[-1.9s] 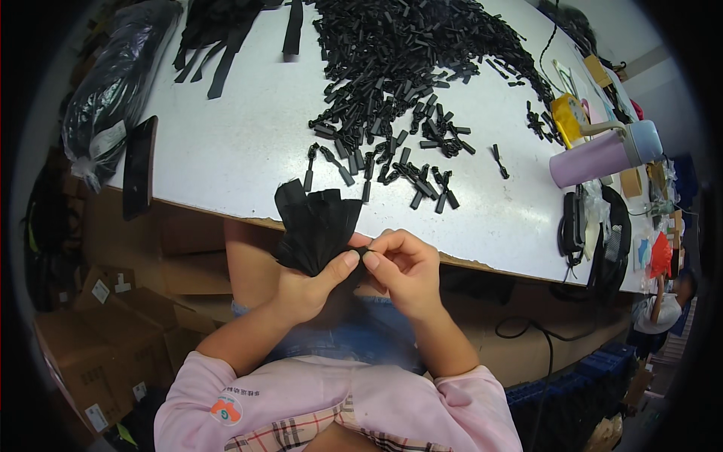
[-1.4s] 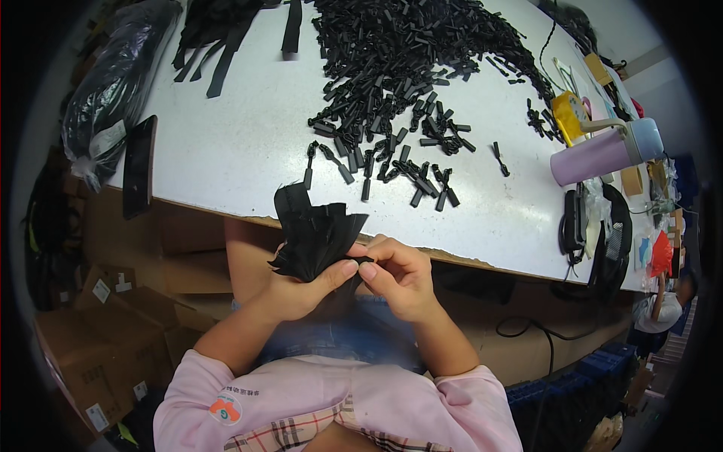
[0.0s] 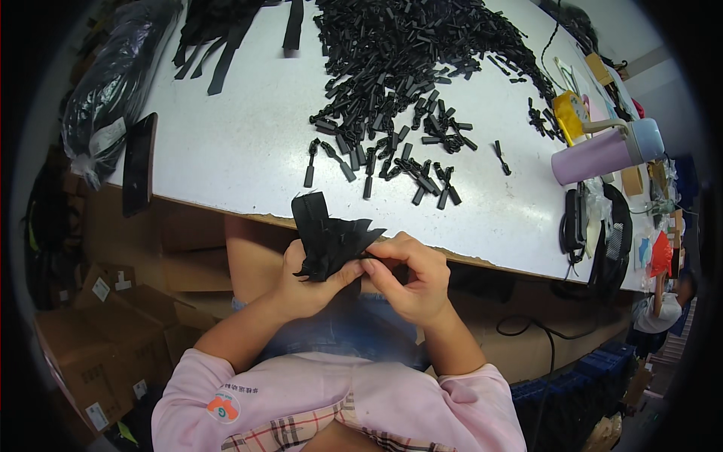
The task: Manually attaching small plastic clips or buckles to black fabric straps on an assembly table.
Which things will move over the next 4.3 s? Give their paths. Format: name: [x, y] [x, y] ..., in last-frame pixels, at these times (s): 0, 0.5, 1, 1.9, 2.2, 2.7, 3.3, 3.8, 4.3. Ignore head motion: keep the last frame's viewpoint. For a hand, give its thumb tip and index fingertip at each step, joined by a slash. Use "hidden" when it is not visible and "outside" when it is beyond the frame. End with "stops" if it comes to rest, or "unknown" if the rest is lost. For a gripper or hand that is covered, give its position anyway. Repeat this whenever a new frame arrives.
bundle of black fabric straps: [330, 243] [302, 222] [302, 233] [313, 220] [313, 218] [304, 224] [312, 223] [312, 219] [306, 220]
small black plastic clip: [393, 172] [393, 172] [393, 172] [397, 177] [385, 198] [351, 217] hidden hidden hidden
left hand: [361, 266]/[363, 247] [338, 239]/[337, 235] [347, 264]/[345, 239] [349, 247]/[346, 232] [355, 242]/[350, 227] [346, 234]/[346, 218] [351, 247]/[357, 228] [353, 246]/[360, 226] [347, 239]/[352, 217]
right hand: [372, 261]/[371, 249] [341, 285]/[350, 280] [358, 260]/[362, 258] [405, 191]/[407, 184] [401, 206]/[395, 199] [362, 241]/[361, 233] [366, 249]/[369, 252] [369, 243]/[371, 246] [363, 243]/[364, 242]

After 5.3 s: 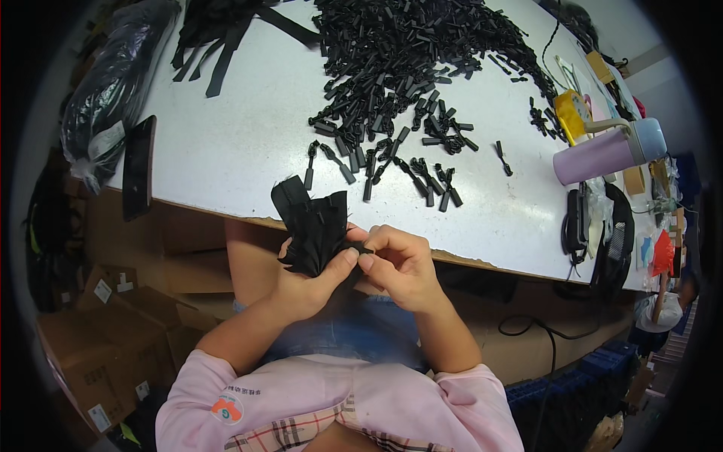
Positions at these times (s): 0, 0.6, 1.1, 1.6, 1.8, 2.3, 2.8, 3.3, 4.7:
bundle of black fabric straps: [314, 232] [311, 224] [309, 220] [308, 228] [308, 231] [304, 236] [312, 225] [316, 220] [304, 215]
left hand: [349, 250]/[355, 228] [349, 251]/[359, 230] [351, 251]/[361, 237] [352, 251]/[357, 231] [351, 252]/[355, 232] [345, 253]/[348, 240] [340, 258]/[340, 240] [334, 237]/[350, 252] [346, 234]/[341, 225]
right hand: [361, 256]/[369, 265] [364, 250]/[369, 254] [364, 244]/[367, 246] [365, 250]/[363, 254] [362, 253]/[362, 255] [351, 265]/[365, 263] [341, 248]/[347, 230] [363, 254]/[365, 247] [389, 195]/[385, 184]

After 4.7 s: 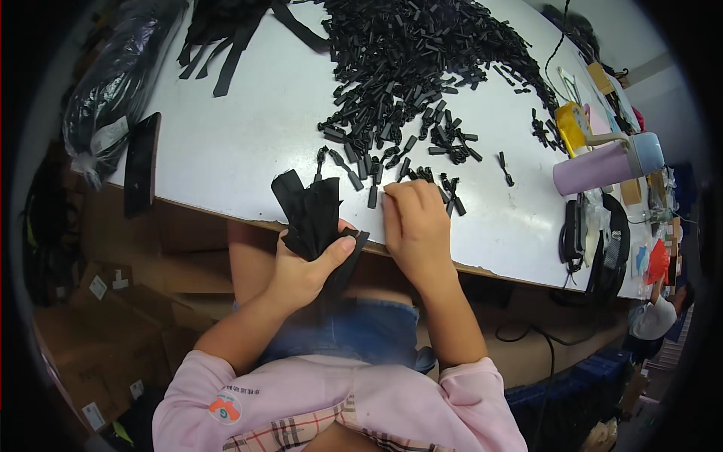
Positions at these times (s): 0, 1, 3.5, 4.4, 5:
bundle of black fabric straps: [311, 219] [336, 231] [314, 239] [300, 247] [288, 219]
small black plastic clip: [386, 191] hidden [362, 241] [357, 252] hidden
left hand: [352, 240]/[348, 230] [356, 252]/[357, 242] [356, 268]/[353, 248] [347, 262]/[347, 250] [326, 229]/[325, 230]
right hand: [394, 202]/[391, 191] [376, 252]/[368, 238] [369, 259]/[372, 251] [364, 261]/[370, 253] [336, 280]/[339, 275]

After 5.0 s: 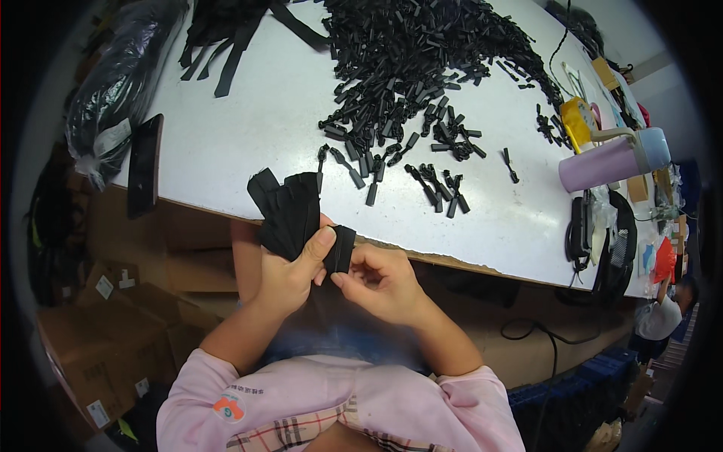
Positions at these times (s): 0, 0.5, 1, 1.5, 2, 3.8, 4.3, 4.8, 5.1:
bundle of black fabric straps: [289, 218] [310, 246] [327, 241] [327, 234] [320, 261] [247, 261] [231, 275] [244, 263] [276, 249]
left hand: [328, 229]/[327, 229] [352, 276]/[339, 259] [367, 266]/[364, 254] [360, 262]/[358, 257] [360, 272]/[358, 262] [298, 269]/[307, 260] [273, 284]/[286, 275] [282, 281]/[293, 272] [312, 265]/[323, 262]
right hand: [338, 280]/[342, 274] [364, 256]/[368, 247] [367, 261]/[373, 250] [370, 261]/[375, 251] [370, 267]/[375, 256] unknown

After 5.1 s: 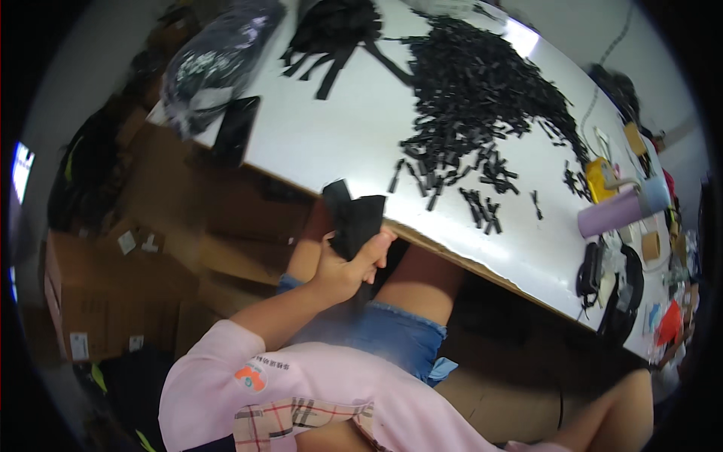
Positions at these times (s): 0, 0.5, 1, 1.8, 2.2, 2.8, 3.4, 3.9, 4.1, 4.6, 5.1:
bundle of black fabric straps: [355, 220] [388, 222] [400, 227] [379, 230] [373, 217] [382, 215] [379, 216] [388, 224] [389, 225] [389, 224] [380, 217]
small black plastic clip: hidden hidden hidden [471, 202] [465, 206] [455, 212] [438, 216] [422, 220] [422, 230] [421, 228] [414, 222]
left hand: [382, 237]/[388, 240] [405, 246]/[406, 249] [411, 255]/[413, 260] [411, 252]/[412, 242] [400, 237]/[403, 236] [406, 238]/[407, 232] [406, 239]/[406, 233] [411, 245]/[414, 238] [413, 248]/[416, 241] [412, 248]/[416, 243] [408, 240]/[411, 227]
right hand: [507, 229]/[503, 171] [458, 174]/[476, 143] [419, 246]/[430, 221] [419, 251]/[418, 251] [450, 205]/[459, 195] [453, 220]/[459, 219] [462, 235]/[465, 229] [423, 245]/[426, 238] [426, 246]/[430, 236] [422, 246]/[428, 237] [419, 246]/[423, 241]

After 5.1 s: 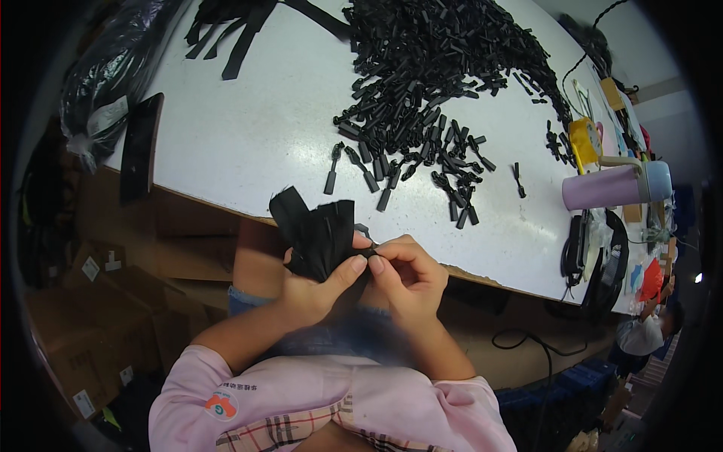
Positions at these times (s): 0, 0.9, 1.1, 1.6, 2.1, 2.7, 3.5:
bundle of black fabric straps: [319, 235] [329, 259] [321, 230] [320, 229] [318, 238] [342, 255] [336, 240]
left hand: [360, 260]/[361, 241] [364, 270]/[368, 253] [362, 265]/[362, 253] [347, 254]/[354, 248] [346, 258]/[356, 260] [349, 290]/[366, 271] [362, 273]/[365, 268]
right hand: [375, 262]/[380, 255] [375, 269]/[371, 268] [369, 275]/[376, 265] [354, 276]/[361, 251] [398, 255]/[391, 255] [375, 277]/[375, 269] [371, 265]/[381, 233]

